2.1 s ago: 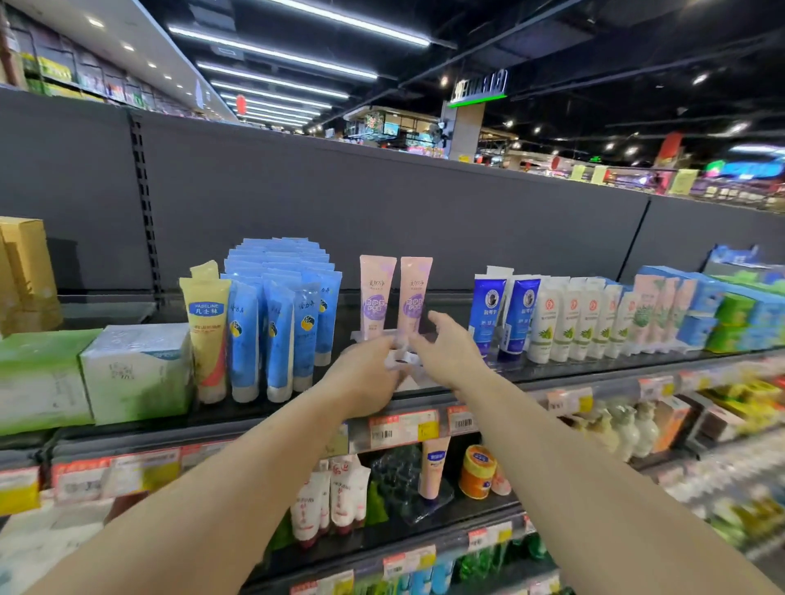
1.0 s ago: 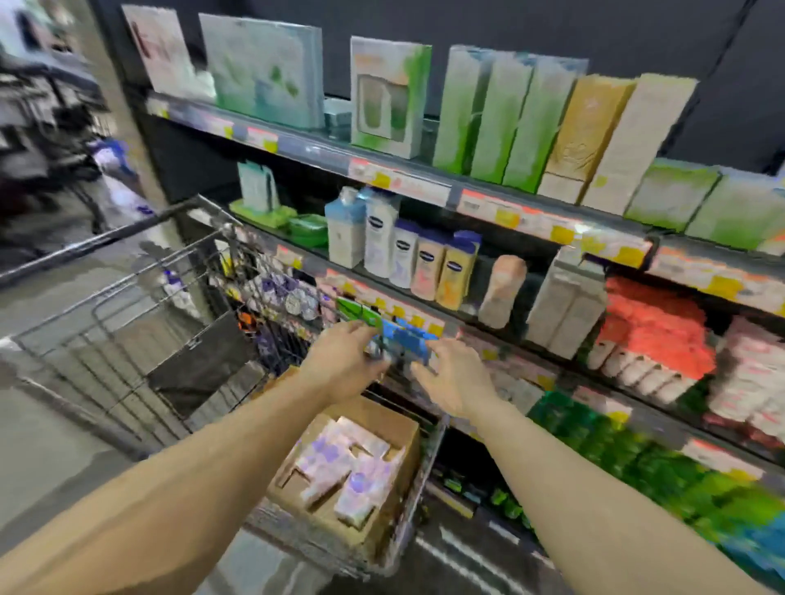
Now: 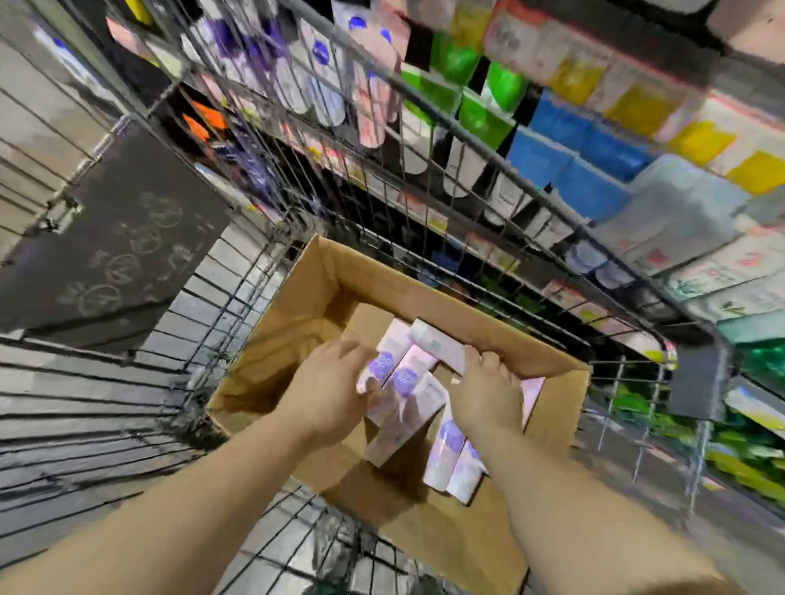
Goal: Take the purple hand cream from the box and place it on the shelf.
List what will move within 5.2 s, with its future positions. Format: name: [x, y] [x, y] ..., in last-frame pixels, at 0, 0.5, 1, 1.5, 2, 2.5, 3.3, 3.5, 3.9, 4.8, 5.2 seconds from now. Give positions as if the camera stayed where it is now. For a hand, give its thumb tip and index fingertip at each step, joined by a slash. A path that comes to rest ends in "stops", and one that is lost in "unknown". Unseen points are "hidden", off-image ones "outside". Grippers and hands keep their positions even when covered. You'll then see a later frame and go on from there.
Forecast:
pink and purple hand cream tube: [438, 345] [420, 353] [345, 342] [319, 356] [411, 298] hidden hidden hidden hidden hidden hidden
pink and purple hand cream tube: [407, 420] [407, 420] [407, 420] [410, 415] [457, 336] hidden hidden hidden hidden hidden hidden
left hand: [381, 385]/[375, 350] [400, 379]/[399, 325] [336, 371]/[326, 373] [328, 384]/[328, 387] [418, 367]/[426, 393] unknown
right hand: [458, 380]/[468, 355] [425, 373]/[440, 349] [414, 413]/[430, 413] [393, 420]/[429, 423] [439, 372]/[434, 354] unknown

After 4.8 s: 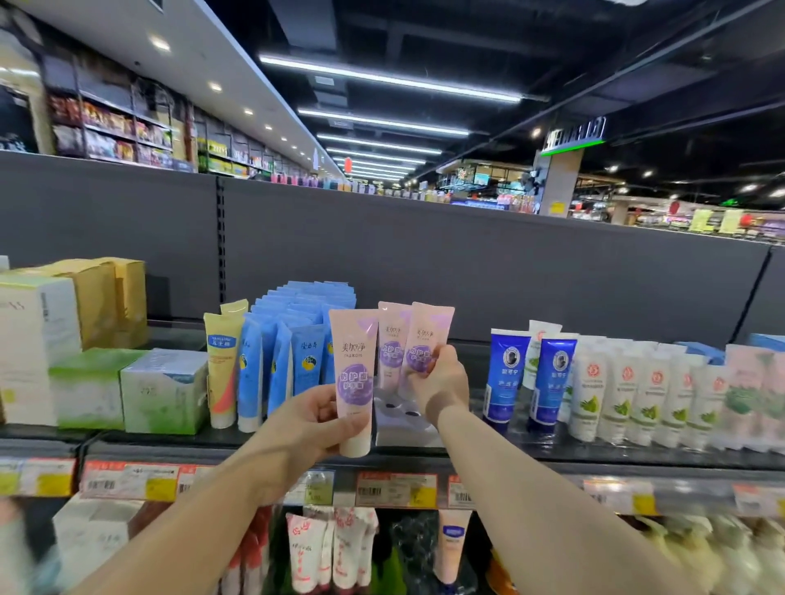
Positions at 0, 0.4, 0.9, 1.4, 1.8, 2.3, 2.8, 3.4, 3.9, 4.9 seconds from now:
pink and purple hand cream tube: [355, 380] [368, 379] [393, 349] [399, 352] stops
left hand: [365, 419]/[370, 402] [378, 417]/[372, 394] [400, 405]/[387, 378] [389, 417]/[380, 388] [378, 417]/[364, 391] [145, 513]/[118, 500] outside outside outside outside
right hand: [406, 365]/[426, 353] [419, 364]/[430, 361] [398, 358]/[412, 349] [384, 374]/[407, 361] [384, 377]/[406, 370] [173, 514]/[187, 533] outside outside outside outside

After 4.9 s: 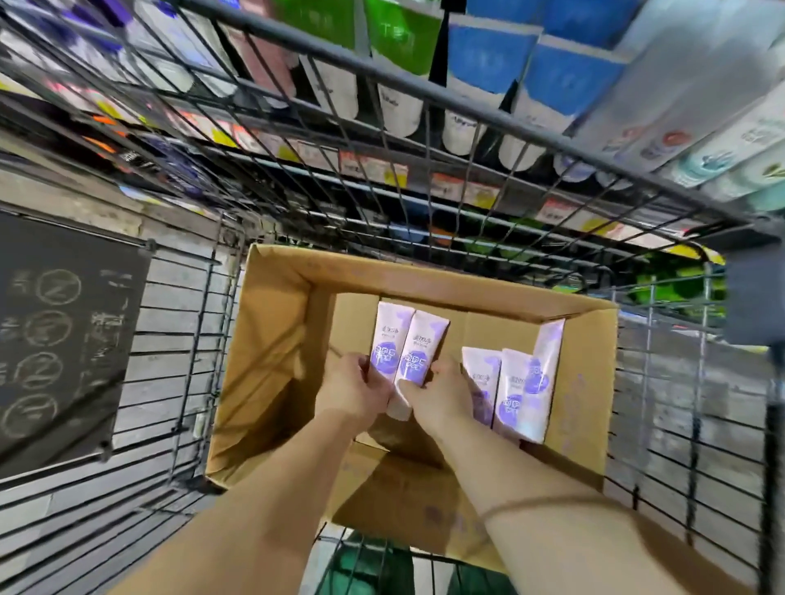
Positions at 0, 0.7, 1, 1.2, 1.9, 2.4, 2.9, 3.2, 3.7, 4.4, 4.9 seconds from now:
pink and purple hand cream tube: [388, 350] [469, 288] hidden hidden hidden hidden hidden hidden hidden hidden hidden
pink and purple hand cream tube: [417, 361] [628, 328] hidden hidden hidden hidden hidden hidden hidden hidden hidden
left hand: [388, 374]/[370, 371] [491, 405]/[465, 384] unknown
right hand: [401, 378]/[425, 370] [575, 379]/[579, 359] unknown

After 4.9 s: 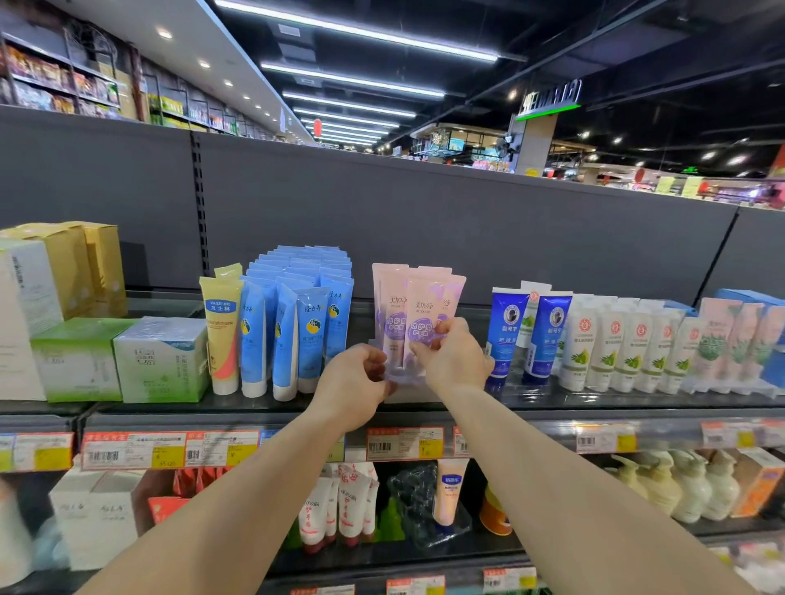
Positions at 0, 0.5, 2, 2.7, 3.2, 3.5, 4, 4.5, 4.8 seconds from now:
left hand: [397, 382]/[386, 353] [395, 376]/[393, 358] outside outside outside outside outside outside outside
right hand: [415, 340]/[439, 329] [417, 355]/[433, 355] outside outside outside outside outside outside outside

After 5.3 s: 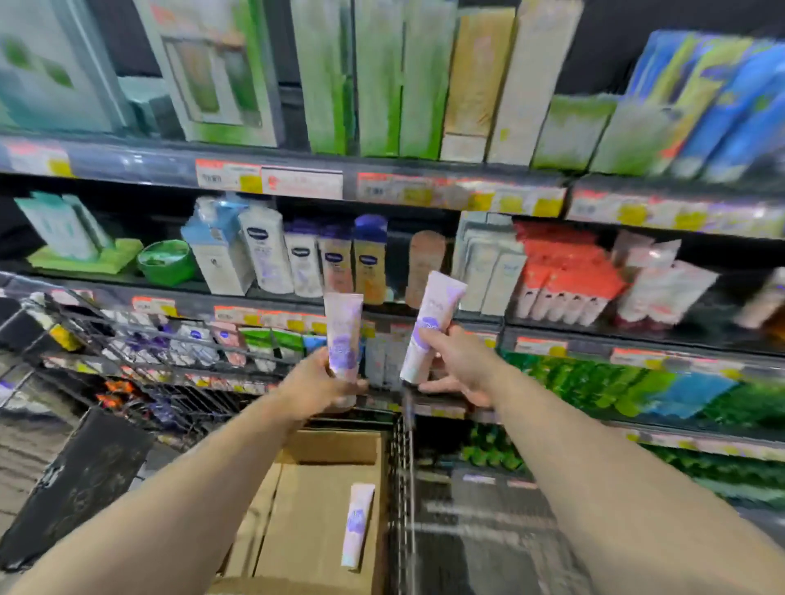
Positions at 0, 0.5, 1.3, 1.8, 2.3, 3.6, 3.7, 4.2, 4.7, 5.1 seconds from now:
pink and purple hand cream tube: [430, 326] outside outside outside outside outside outside outside stops
pink and purple hand cream tube: [343, 345] outside outside outside outside outside outside stops
left hand: [365, 392]/[352, 375] outside outside outside outside outside outside outside [497, 395]/[433, 339] [340, 450]/[288, 410]
right hand: [417, 331]/[416, 330] outside outside outside outside outside outside outside [533, 362]/[533, 295] [349, 426]/[356, 366]

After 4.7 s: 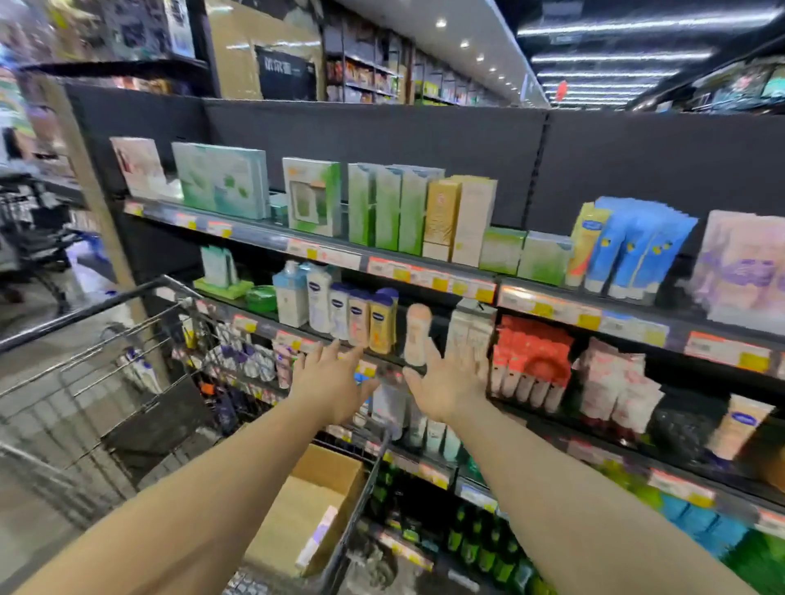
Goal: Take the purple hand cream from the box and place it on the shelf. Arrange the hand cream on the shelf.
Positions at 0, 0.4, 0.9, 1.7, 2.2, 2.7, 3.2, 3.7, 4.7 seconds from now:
pink and purple hand cream tube: [316, 537] [316, 537] [316, 537] [318, 530] [310, 416] [470, 323] outside outside [775, 273]
left hand: [378, 375]/[360, 341] [299, 407]/[282, 378] [311, 444]/[298, 430] [312, 534]/[306, 549] [302, 441]/[303, 435] [463, 356]/[464, 341] [771, 345]/[748, 309] [728, 311]/[723, 294] [732, 319]/[720, 302]
right hand: [406, 364]/[430, 333] [309, 393]/[331, 366] [322, 431]/[336, 411] [324, 491]/[330, 471] [294, 427]/[305, 431] [446, 342]/[457, 342] [771, 328]/outside outside [769, 309]/outside

